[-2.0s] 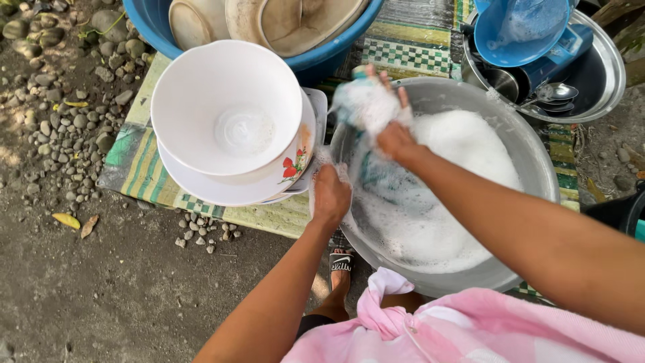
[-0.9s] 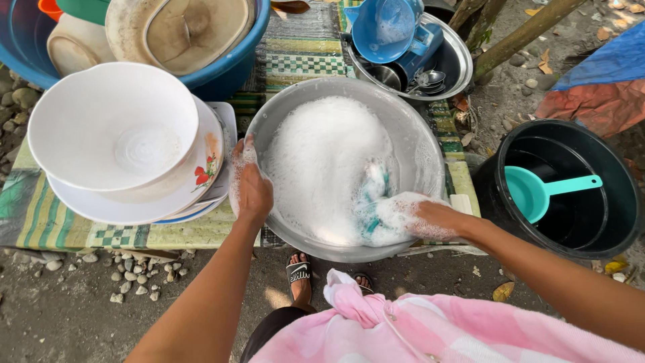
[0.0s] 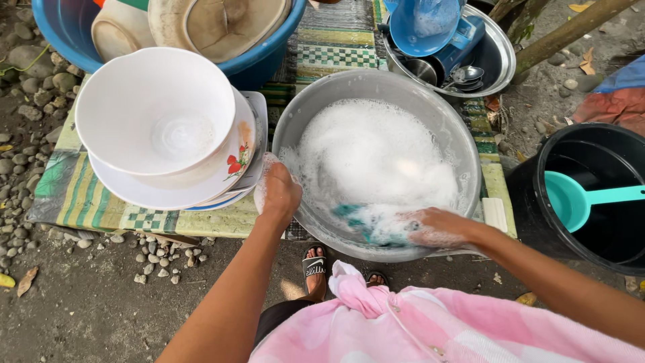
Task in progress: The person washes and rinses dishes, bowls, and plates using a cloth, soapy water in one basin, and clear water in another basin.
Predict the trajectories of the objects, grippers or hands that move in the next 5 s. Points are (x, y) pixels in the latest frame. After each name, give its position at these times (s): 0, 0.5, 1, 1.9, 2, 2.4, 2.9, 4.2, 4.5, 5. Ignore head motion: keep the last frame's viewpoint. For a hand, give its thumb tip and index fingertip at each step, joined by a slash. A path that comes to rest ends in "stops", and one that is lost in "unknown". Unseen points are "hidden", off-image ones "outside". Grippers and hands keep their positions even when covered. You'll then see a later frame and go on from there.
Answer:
teal dishcloth: (375, 223) (336, 199) (384, 164) (328, 143) (323, 140) (366, 149) (369, 166) (374, 150) (361, 167) (339, 133)
left hand: (289, 183)/(289, 176) (290, 165)/(286, 128) (347, 201)/(340, 161) (324, 124)/(334, 137) (317, 118)/(335, 128) (349, 127)/(368, 142) (348, 176)/(334, 185) (348, 139)/(340, 146) (345, 159)/(330, 153) (338, 123)/(351, 129)
right hand: (403, 240)/(392, 221) (325, 214)/(333, 202) (392, 163)/(411, 165) (329, 155)/(334, 133) (313, 148)/(320, 125) (358, 116)/(381, 127) (382, 173)/(396, 140) (398, 146)/(416, 118) (392, 170)/(388, 140) (331, 153)/(337, 114)

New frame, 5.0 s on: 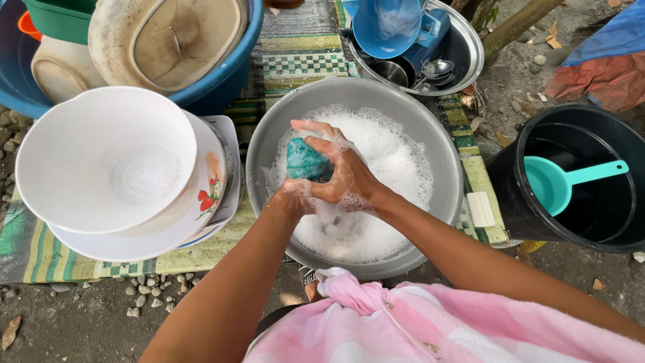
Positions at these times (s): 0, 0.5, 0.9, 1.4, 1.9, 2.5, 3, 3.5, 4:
teal dishcloth: (305, 160) (329, 146) (364, 154) (484, 195) (518, 239) stops
large grey metal basin: (355, 177) (355, 177) (355, 177) (355, 177) (368, 200) (386, 200) (411, 210) (428, 208) (401, 191)
left hand: (306, 145)/(322, 149) (315, 145)/(331, 138) (346, 139)/(357, 145) (340, 187)/(337, 184) (324, 238)/(308, 230) (390, 266)/(356, 243) (400, 267)/(390, 258) (404, 176)/(374, 166) (373, 152)/(324, 134)
right hand: (296, 186)/(297, 146) (308, 140)/(324, 134) (354, 121)/(363, 131) (481, 155)/(504, 143) (428, 289)/(402, 269) (420, 266)/(400, 252) (432, 254)/(416, 241) (424, 174)/(417, 159) (393, 153)/(397, 146)

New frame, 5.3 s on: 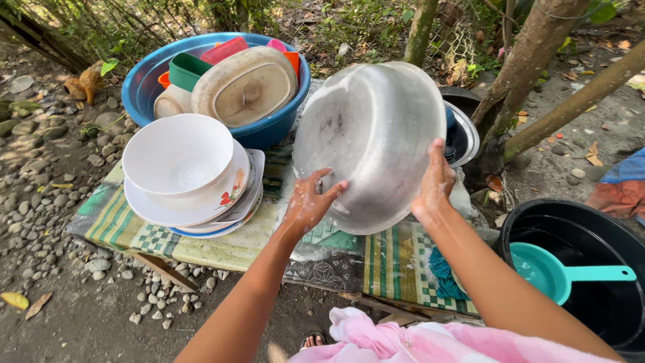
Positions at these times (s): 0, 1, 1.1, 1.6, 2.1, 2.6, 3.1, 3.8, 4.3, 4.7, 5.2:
large grey metal basin: (370, 146) (361, 144) (349, 139) (330, 197) (349, 207) (340, 221) (346, 205) stops
teal plastic water dipper: (540, 273) (540, 273) (540, 273) (540, 273) (540, 273) (540, 273) (540, 273) (520, 268) (543, 257) (537, 197) (350, 127)
left hand: (348, 185)/(328, 170) (336, 192)/(316, 181) (327, 189)/(308, 184) (295, 212)/(320, 230) (269, 202)/(317, 231) (256, 226)/(272, 237) (382, 217)/(378, 214) (513, 237)/(513, 239) (517, 227)/(515, 250) (477, 214)/(477, 228) (377, 203)/(376, 206)
right hand: (438, 137)/(426, 139) (393, 133)/(403, 138) (377, 131)/(387, 132) (358, 202)/(376, 210) (359, 256)/(377, 257) (336, 310)/(335, 290) (377, 294)/(381, 274) (565, 275)/(577, 274) (588, 269)/(605, 287) (595, 214)/(610, 233) (396, 144)/(396, 163)

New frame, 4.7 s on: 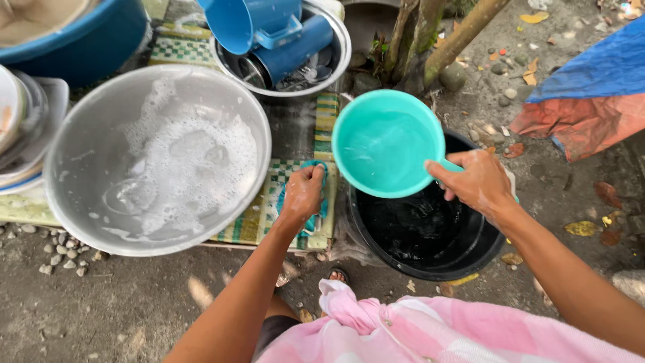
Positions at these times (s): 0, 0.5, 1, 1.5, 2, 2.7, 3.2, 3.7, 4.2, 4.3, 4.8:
teal plastic water dipper: (388, 143) (127, 60) (12, 91) (37, 115) (76, 108) (263, 56) (469, 153) (432, 206) stops
left hand: (320, 165)/(324, 180) (228, 152)/(233, 154) (198, 160)/(187, 141) (200, 195)/(205, 172) (209, 192)/(206, 174) (273, 197)/(274, 179) (302, 156)/(282, 143) (149, 225)/(154, 225) (157, 182)/(135, 157) (174, 182)/(156, 159) (188, 196)/(197, 172)
right hand: (428, 166)/(443, 186) (176, 89)/(193, 113) (43, 90)/(82, 94) (75, 125)/(93, 131) (95, 130)/(112, 114) (230, 95)/(232, 99) (413, 141)/(402, 138) (224, 212)/(221, 207) (176, 178)/(162, 155) (179, 169)/(163, 146) (202, 156)/(180, 133)

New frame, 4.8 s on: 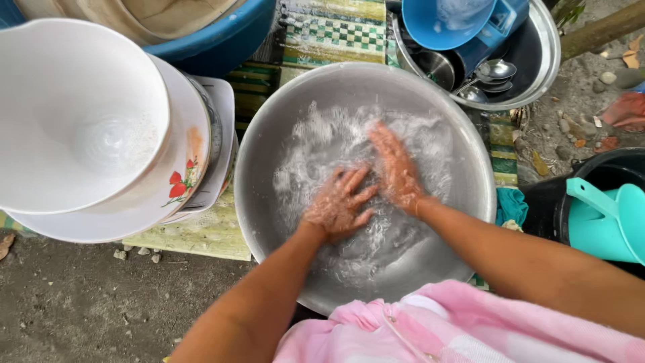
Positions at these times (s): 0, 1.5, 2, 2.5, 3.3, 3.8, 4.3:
large grey metal basin: (364, 189) (364, 189) (364, 189) (364, 189) (364, 189) (375, 175) (353, 172)
steel bowl holding blue pitcher and utensils: (476, 50) (476, 50) (476, 50) (494, 32) (396, 3) stops
left hand: (369, 213)/(371, 183) (298, 154)/(309, 142) (383, 106)/(394, 98) (382, 80)/(388, 73) (290, 152)/(291, 149) (288, 177)/(278, 148) (274, 191)/(272, 181)
right hand: (380, 165)/(362, 138) (415, 156)/(414, 141) (471, 105)/(475, 96) (489, 97)/(521, 91) (417, 114)/(414, 106) (313, 144)/(304, 137) (338, 266)/(330, 245)

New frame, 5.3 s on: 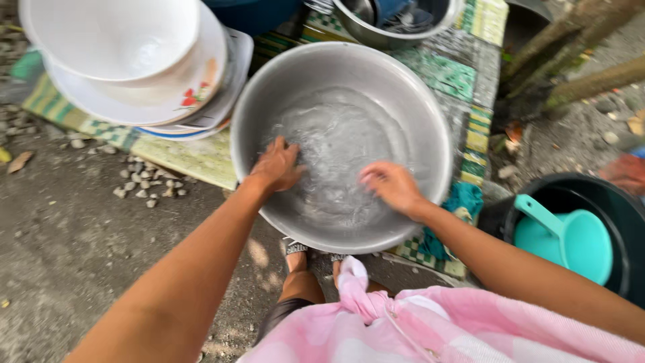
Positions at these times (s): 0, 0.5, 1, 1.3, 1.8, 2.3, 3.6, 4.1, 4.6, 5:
large white bowl: (113, 27) (113, 27) outside (315, 90) (330, 106) (332, 97) (419, 115) (324, 94) (246, 6) outside
left hand: (307, 166)/(301, 148) (121, 104)/(167, 122) (129, 51)/(102, 31) (247, 92)/(253, 88) (305, 144)/(301, 136) (307, 131)/(305, 141) (353, 156)/(358, 168) (222, 84)/(213, 105) (229, 90)/(210, 56) (205, 59)/(176, 30)
right hand: (373, 181)/(368, 177) (282, 80)/(286, 95) (233, 67)/(230, 42) (353, 102)/(357, 78) (349, 144)/(345, 140) (331, 141)/(314, 115) (406, 108)/(459, 129) (354, 80)/(357, 99) (229, 27)/(288, 13) outside

